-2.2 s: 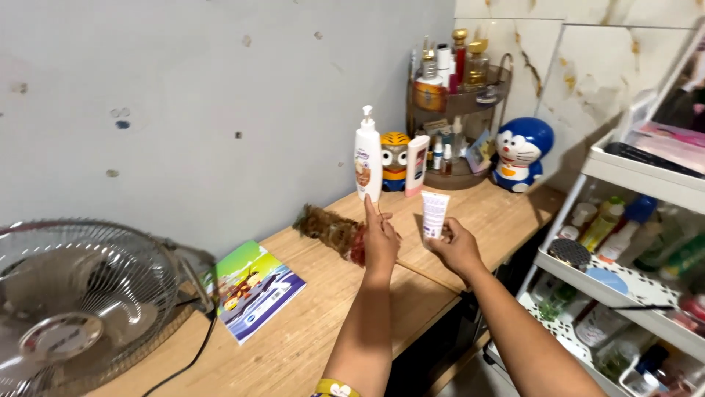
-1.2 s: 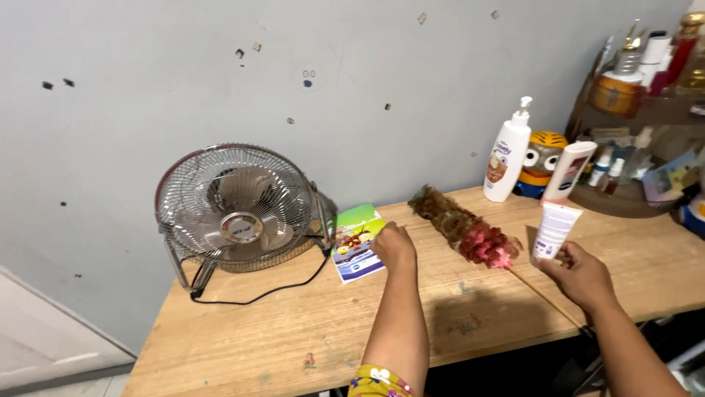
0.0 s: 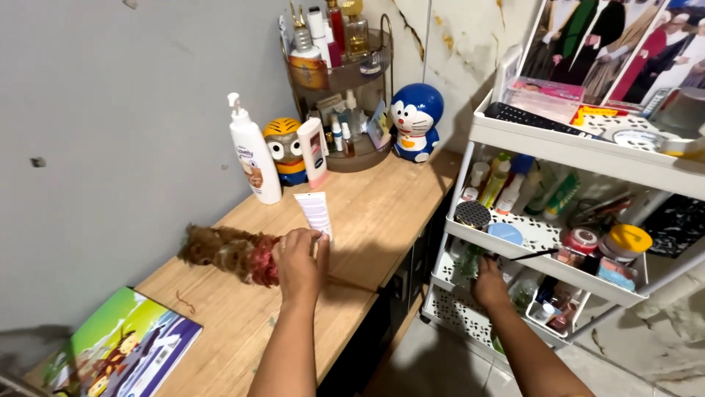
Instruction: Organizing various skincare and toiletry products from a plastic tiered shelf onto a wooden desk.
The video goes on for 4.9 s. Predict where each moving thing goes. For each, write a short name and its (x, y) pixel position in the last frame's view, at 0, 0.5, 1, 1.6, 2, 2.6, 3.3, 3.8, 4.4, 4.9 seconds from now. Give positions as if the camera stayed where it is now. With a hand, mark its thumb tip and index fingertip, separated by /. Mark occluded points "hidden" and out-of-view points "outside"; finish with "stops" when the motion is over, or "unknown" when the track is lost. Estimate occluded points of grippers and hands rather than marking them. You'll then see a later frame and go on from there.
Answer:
small clear green bottle: (467, 265) (461, 260) (492, 277) (508, 198) (506, 195) (515, 197) (524, 196) (524, 200) (524, 196) hidden
left hand: (326, 239)/(318, 236) (322, 238)/(318, 237) (377, 246)/(372, 250) (367, 241)/(363, 243) (367, 241)/(363, 242) (365, 240)/(362, 240) stops
right hand: (476, 280)/(481, 255) (473, 263)/(470, 258) (506, 276)/(511, 259) (517, 181)/(520, 165) (513, 181)/(519, 155) (522, 182)/(532, 162) (536, 180)/(541, 161) (537, 181)/(542, 164) (533, 183)/(542, 157) (522, 134)/(537, 115)

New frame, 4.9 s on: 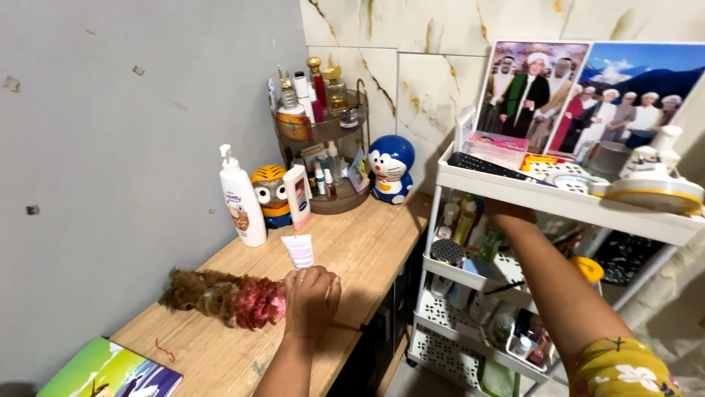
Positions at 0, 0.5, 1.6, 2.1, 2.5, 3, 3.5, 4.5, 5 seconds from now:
small clear green bottle: hidden hidden hidden (496, 240) (507, 232) (505, 237) (525, 245) stops
slim yellow bottle with white cap: (465, 219) (465, 219) (475, 236) stops
right hand: (478, 183)/(489, 166) (457, 185)/(460, 171) (490, 207)/(492, 195) (497, 225)/(495, 216) (525, 194)/(525, 182) (499, 208)/(497, 191) (528, 225)/(530, 217) (531, 215)/(532, 194) (519, 225)/(532, 206)

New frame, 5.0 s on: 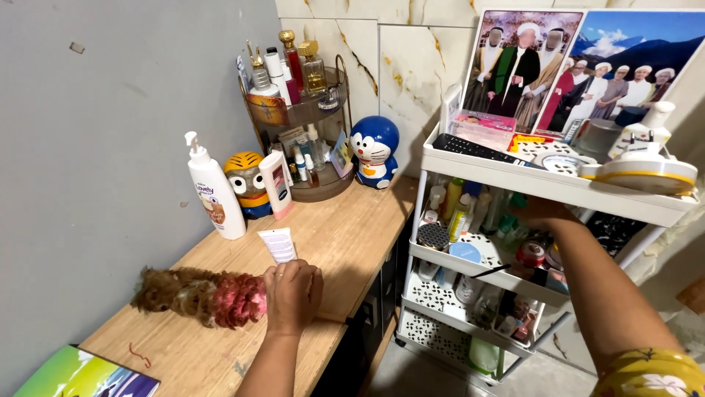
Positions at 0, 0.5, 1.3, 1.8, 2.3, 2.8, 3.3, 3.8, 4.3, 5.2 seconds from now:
small clear green bottle: (512, 232) (514, 231) (509, 231) (513, 224) (448, 203) (436, 204) stops
slim yellow bottle with white cap: (458, 218) (458, 218) (458, 218) (458, 218) (458, 218) (458, 218) (458, 218) (457, 211) (453, 206) (451, 200)
right hand: (507, 208)/(519, 188) (522, 208)/(524, 192) (507, 207)/(520, 190) (520, 201)/(533, 185) (468, 184)/(475, 176) (433, 190)/(450, 166) (434, 192)/(452, 176) (456, 206)/(461, 191) (450, 186)/(456, 174) (459, 235)/(458, 228)

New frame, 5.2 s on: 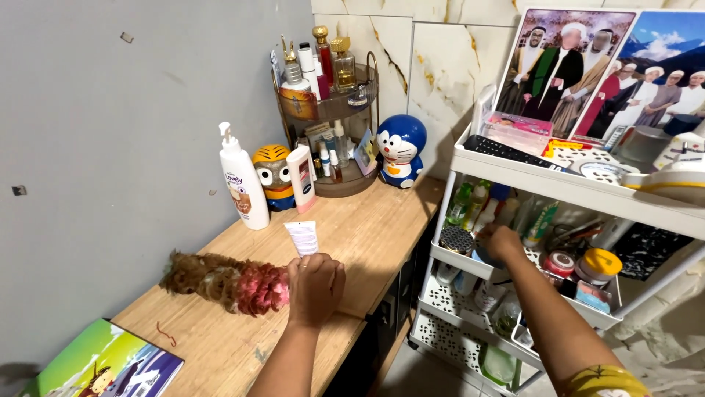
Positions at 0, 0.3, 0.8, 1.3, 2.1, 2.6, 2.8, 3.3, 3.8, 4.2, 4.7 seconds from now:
small white bottle with red label: (504, 212) (504, 212) (522, 227) (540, 244) (545, 239) stops
left hand: (341, 265)/(337, 271) (341, 265)/(337, 271) (342, 266)/(338, 271) (343, 267)/(339, 272) (342, 266)/(339, 273) (340, 264)/(337, 271) (341, 263)/(337, 268) (319, 259)/(278, 240) (327, 261)/(296, 236) (327, 261)/(301, 234) (327, 261)/(307, 235)
right hand: (480, 241)/(480, 233) (488, 233)/(488, 231) (480, 213)/(487, 203) (542, 232)/(553, 228) (530, 220)/(539, 213) (489, 241)/(490, 234) (492, 232)/(490, 229) (411, 257)/(406, 251) (448, 298)/(448, 288) (474, 323)/(481, 300) (445, 267)/(456, 252)

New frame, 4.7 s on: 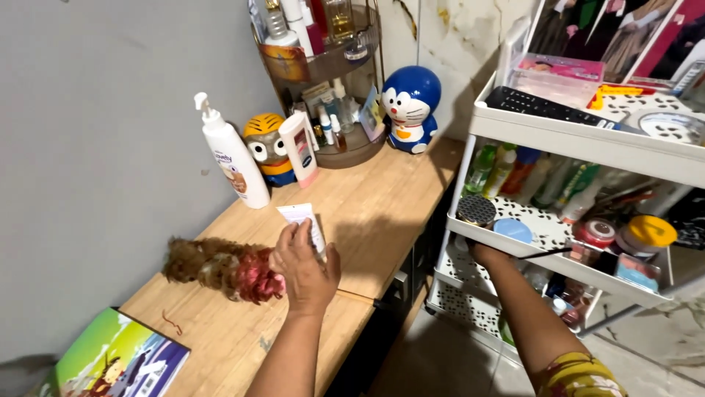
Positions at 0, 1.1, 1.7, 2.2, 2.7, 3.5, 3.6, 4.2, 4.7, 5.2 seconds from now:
white and purple baby lotion tube: hidden (430, 251) (339, 222) (337, 204) stops
baby powder bottle with blue cap: hidden hidden hidden hidden hidden hidden (486, 265) (482, 301) (393, 239) (371, 215)
left hand: (331, 246)/(306, 220) (330, 247)/(278, 225) (327, 246)/(287, 227) (324, 245)/(283, 229) stops
right hand: (464, 240)/(476, 223) (456, 230)/(483, 215) (346, 191)/(357, 167) (339, 233)/(347, 219) (491, 306)/(501, 285) (494, 243)/(495, 232) (493, 256)/(496, 244) (497, 309)/(504, 278) (418, 183)/(419, 137) (372, 238)/(387, 197)

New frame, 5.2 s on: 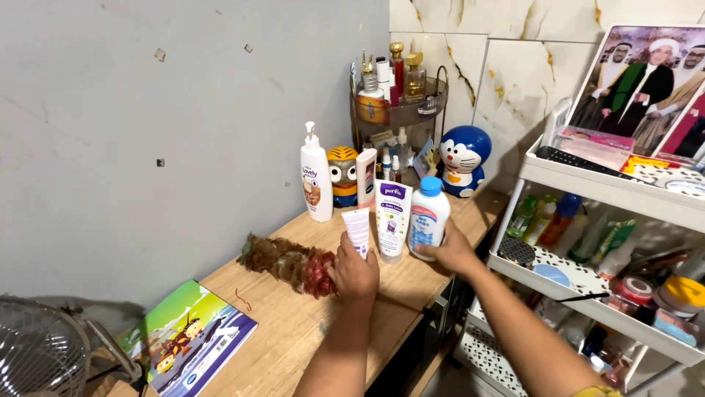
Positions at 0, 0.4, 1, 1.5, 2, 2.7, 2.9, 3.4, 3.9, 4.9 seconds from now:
clear glycolic acid bottle: hidden hidden (546, 318) (543, 319) (539, 320) (530, 333) (530, 311) (436, 245) (423, 235) (421, 235)
left hand: (372, 252)/(343, 232) (372, 255)/(343, 236) (374, 254)/(345, 234) (374, 254)/(343, 235) (374, 254)/(345, 234) (374, 253)/(345, 233) (374, 253)/(346, 233) (375, 254)/(347, 234) (392, 255)/(345, 230) (382, 255)/(348, 236)
right hand: (417, 251)/(432, 221) (420, 260)/(439, 229) (561, 325)/(570, 310) (556, 320)/(559, 308) (551, 324)/(554, 304) (545, 355)/(550, 333) (550, 301)/(560, 287) (438, 211)/(447, 192) (423, 272)/(438, 254) (561, 343)/(573, 332)

